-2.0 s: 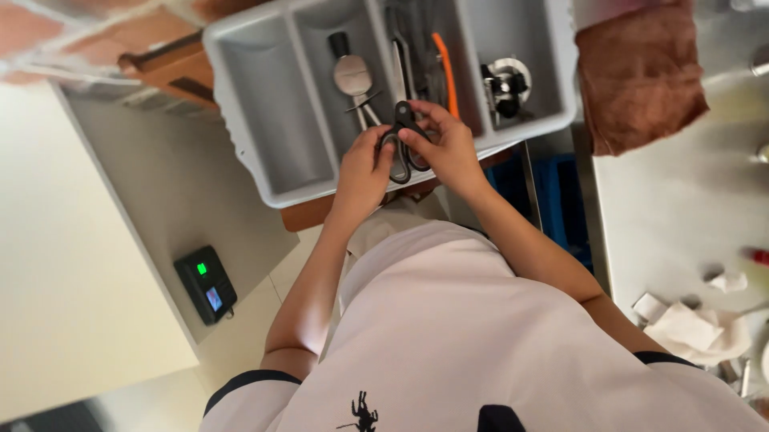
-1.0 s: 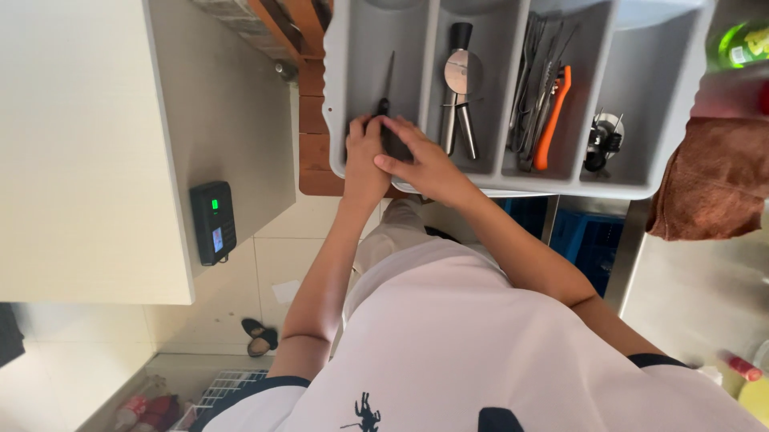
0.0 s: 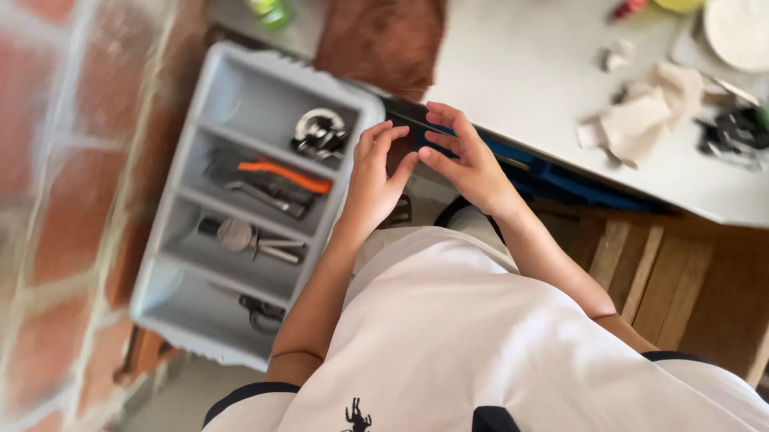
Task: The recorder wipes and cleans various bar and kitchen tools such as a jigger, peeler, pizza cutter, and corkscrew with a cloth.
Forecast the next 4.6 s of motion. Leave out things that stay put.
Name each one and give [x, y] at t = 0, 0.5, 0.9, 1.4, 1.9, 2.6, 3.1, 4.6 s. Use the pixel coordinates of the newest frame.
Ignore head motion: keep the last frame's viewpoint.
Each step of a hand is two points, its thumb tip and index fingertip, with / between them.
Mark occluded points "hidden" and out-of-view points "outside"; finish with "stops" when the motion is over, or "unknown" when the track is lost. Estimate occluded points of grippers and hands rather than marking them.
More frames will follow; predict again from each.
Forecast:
black winged corkscrew: [735, 127] [735, 127] [735, 127] [735, 127] [711, 142] outside [710, 79] [293, 158]
left hand: [415, 158]/[404, 130] [558, 174]/[563, 148] [608, 178]/[615, 156] [702, 158]/[716, 139] [679, 137]/[707, 117] [733, 111]/outside [639, 109]/[637, 104] [319, 213]/[310, 208]
right hand: [424, 155]/[431, 107] [607, 167]/[626, 143] [665, 163]/[678, 146] [732, 156]/[750, 164] [735, 155]/[735, 168] outside [737, 79]/[698, 72] [295, 173]/[285, 160]

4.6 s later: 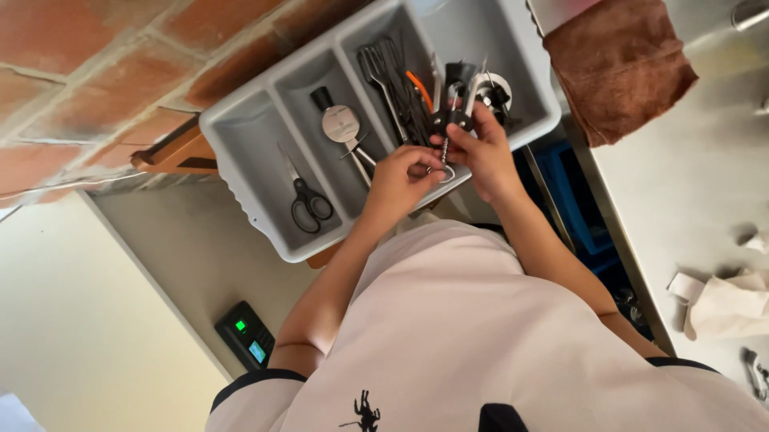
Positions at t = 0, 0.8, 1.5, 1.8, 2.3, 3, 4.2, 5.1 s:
black-handled scissors: [302, 190] [302, 190] [302, 190] [293, 184] [308, 172] [320, 151] [415, 103] [462, 55]
black winged corkscrew: [454, 110] [359, 144] [362, 135] stops
left hand: [442, 177]/[436, 167] [386, 191]/[379, 182] [334, 193]/[325, 190] [320, 205]/[305, 197] [324, 190]/[304, 188] [328, 174]/[314, 170] [427, 129]/[413, 119] [464, 65]/[453, 44]
right hand: [452, 128]/[452, 109] [379, 172]/[369, 152] [358, 187]/[347, 176] [324, 202]/[311, 186] [291, 212]/[302, 174] [307, 204]/[301, 157] [497, 177]/[492, 159] [481, 69]/[489, 52]

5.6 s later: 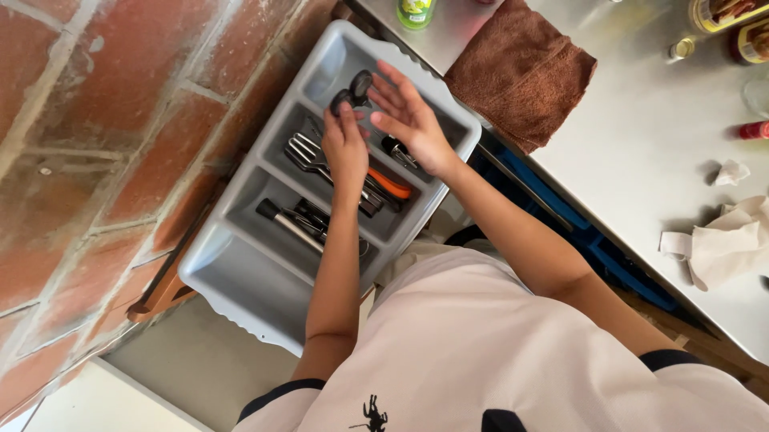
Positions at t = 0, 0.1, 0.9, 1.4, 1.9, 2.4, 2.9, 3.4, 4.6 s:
black-handled scissors: [358, 101] [347, 100] [379, 119] stops
green utility lighter: hidden hidden hidden hidden outside outside outside outside [465, 226]
left hand: [352, 104]/[342, 97] [343, 103]/[325, 95] [533, 143]/[538, 116] [708, 252]/[730, 239] outside outside outside outside/[736, 226] [421, 217]/[445, 190]
right hand: [375, 119]/[382, 64] [366, 130]/[372, 72] [527, 158]/[548, 108] [725, 261]/[758, 246] outside outside outside outside [484, 270]/[468, 217]

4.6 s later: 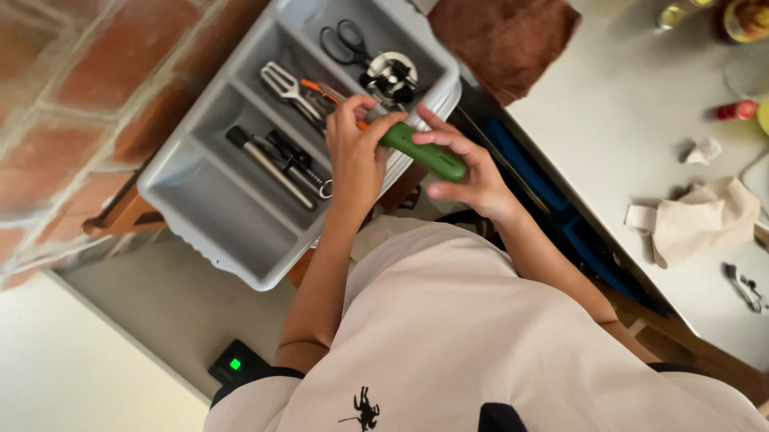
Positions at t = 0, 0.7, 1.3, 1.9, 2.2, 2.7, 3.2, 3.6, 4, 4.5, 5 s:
green utility lighter: [415, 146] [312, 159] [283, 153] [295, 159] stops
folding waiter's corkscrew: [743, 288] [743, 288] [743, 288] [743, 288] [743, 288] [743, 288] [743, 288] [743, 288] [743, 288] [727, 298] [758, 287]
left hand: [379, 146]/[402, 114] [304, 170]/[313, 155] [304, 167]/[289, 150] [360, 143]/[348, 113] [454, 143]/[454, 106] [598, 238]/[621, 213] [667, 278]/[674, 268] [719, 293]/[729, 285] [733, 302]/[752, 300] [696, 283]/[711, 280] [741, 281]/[752, 268]
right hand: [429, 195]/[419, 139] [324, 188]/[317, 142] [300, 192]/[294, 147] [353, 173]/[351, 116] [445, 167]/[461, 111] [617, 240]/[626, 221] [691, 278]/[693, 265] [737, 295]/[743, 294] [743, 306]/[746, 318] [740, 304]/[719, 318] [768, 294]/[765, 281]

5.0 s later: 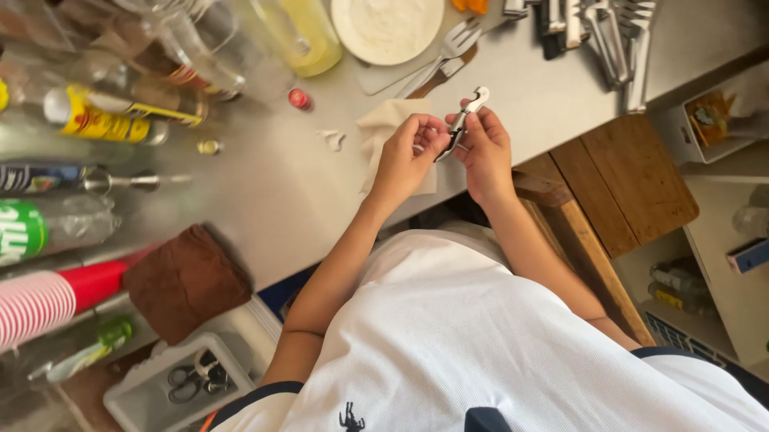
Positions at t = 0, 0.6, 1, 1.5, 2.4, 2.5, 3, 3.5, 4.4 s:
folding waiter's corkscrew: [463, 121] [439, 116] [439, 103] [436, 99] [405, 113] [384, 124] [306, 179] [235, 307] [240, 414]
cream wiping cloth: [387, 134] [376, 183] [359, 194] stops
silver serving fork: [446, 52] [446, 52] [446, 52] [431, 56] [370, 83] [348, 91] [272, 153] [195, 320] outside
wooden pastry brush: [446, 71] [446, 71] [446, 71] [434, 71] [388, 96] [364, 107] [280, 167] [211, 321] outside
left hand: [446, 144]/[439, 127] [366, 188]/[373, 185] [414, 110]/[413, 95] [407, 106]/[405, 85] [384, 148]/[377, 136] [369, 156]/[363, 152] [280, 195]/[266, 187] [240, 343]/[258, 326] [253, 423]/[244, 421]
right hand: [473, 114]/[464, 103] [446, 109]/[440, 97] [438, 99]/[443, 89] [432, 94]/[443, 86] [376, 118]/[384, 111] [357, 134]/[365, 128] [270, 188]/[274, 175] [227, 341]/[232, 331] outside/[231, 431]

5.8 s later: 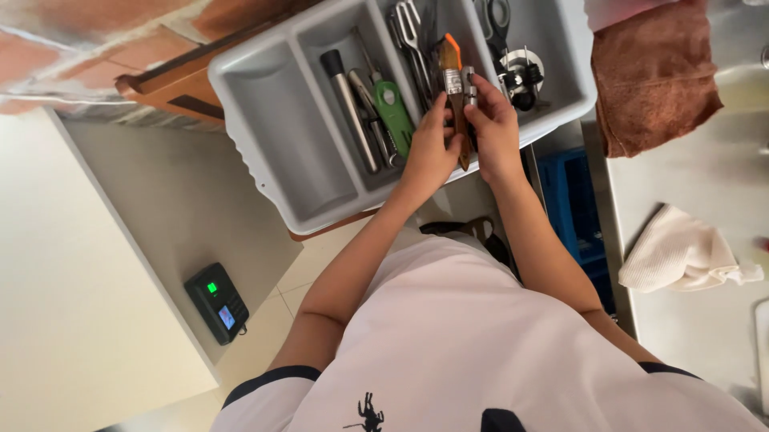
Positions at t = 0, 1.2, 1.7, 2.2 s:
folding waiter's corkscrew: [472, 95] [501, 20] hidden hidden
wooden pastry brush: [455, 96] [489, 11] [497, 27] [497, 27]
left hand: [458, 136]/[444, 92] [515, 91]/[502, 36] [601, 129]/[618, 89] [673, 250]/[692, 238]
right hand: [468, 108]/[470, 76] [512, 42]/[510, 17] [621, 97]/[625, 74] [684, 244]/[685, 237]

